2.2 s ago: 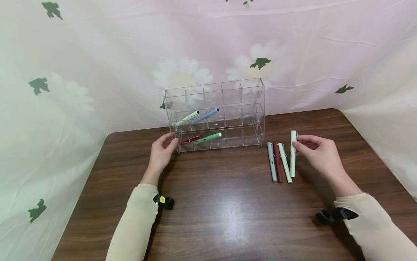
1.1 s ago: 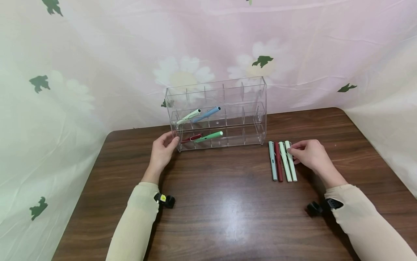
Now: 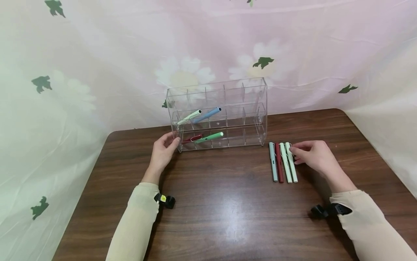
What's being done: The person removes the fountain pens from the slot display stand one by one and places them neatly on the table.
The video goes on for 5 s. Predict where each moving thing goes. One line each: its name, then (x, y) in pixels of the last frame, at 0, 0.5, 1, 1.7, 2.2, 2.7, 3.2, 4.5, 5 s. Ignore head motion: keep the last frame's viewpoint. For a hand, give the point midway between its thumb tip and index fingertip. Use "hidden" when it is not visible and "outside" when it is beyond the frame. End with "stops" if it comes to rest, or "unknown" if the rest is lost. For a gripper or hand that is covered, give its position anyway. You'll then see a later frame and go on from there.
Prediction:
green fountain pen: (210, 137) (210, 137) (210, 137) (210, 137) (210, 137) (210, 137) (209, 138) (217, 133) (225, 130)
right hand: (296, 149) (285, 143) (270, 140) (248, 136) (238, 136) (232, 134) (225, 133) (231, 128) (241, 123)

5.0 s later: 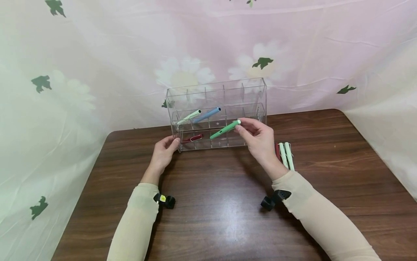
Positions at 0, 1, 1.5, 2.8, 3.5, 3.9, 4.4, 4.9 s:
green fountain pen: (225, 130) (255, 129) (273, 134) (302, 151) (299, 158) (297, 159) stops
right hand: (240, 123) (270, 117) (290, 117) (311, 130) (306, 138) (302, 140) stops

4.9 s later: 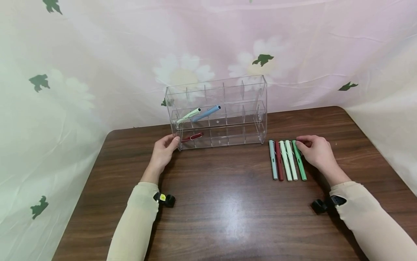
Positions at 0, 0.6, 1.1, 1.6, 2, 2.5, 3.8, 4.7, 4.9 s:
right hand: (303, 140) (310, 132) (298, 121) (280, 115) (266, 113) (250, 113) (222, 109) (218, 105) (223, 102)

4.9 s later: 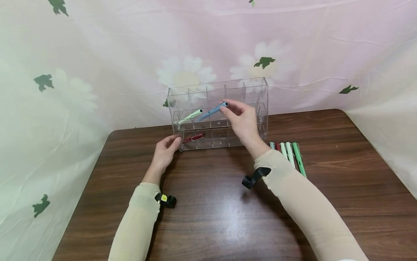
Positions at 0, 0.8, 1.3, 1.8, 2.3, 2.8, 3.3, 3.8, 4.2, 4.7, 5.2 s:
blue fountain pen: (213, 111) (229, 105) (244, 106) (263, 113) (284, 123) (301, 134) (312, 146) (309, 157) (309, 161) (306, 162) (306, 164)
right hand: (224, 103) (244, 95) (261, 93) (281, 99) (302, 106) (317, 115) (322, 125) (315, 136) (314, 141) (309, 143) (311, 144)

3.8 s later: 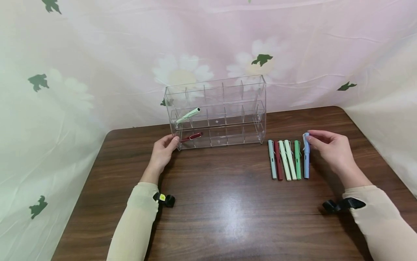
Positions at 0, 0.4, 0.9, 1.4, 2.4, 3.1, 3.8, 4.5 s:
right hand: (314, 134) (312, 139) (307, 141) (309, 141) (289, 126) (260, 123) (231, 126) (211, 130)

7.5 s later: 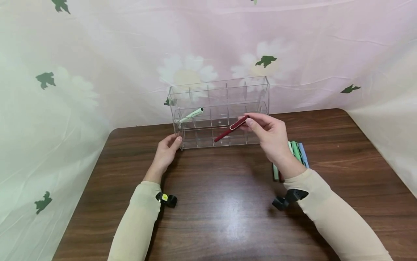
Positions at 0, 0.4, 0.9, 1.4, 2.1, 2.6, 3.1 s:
dark red fountain pen: (231, 128) (246, 129) (270, 132) (295, 137) (312, 149) (314, 157) (313, 161)
right hand: (248, 117) (264, 114) (289, 111) (309, 115) (320, 126) (319, 133) (314, 138)

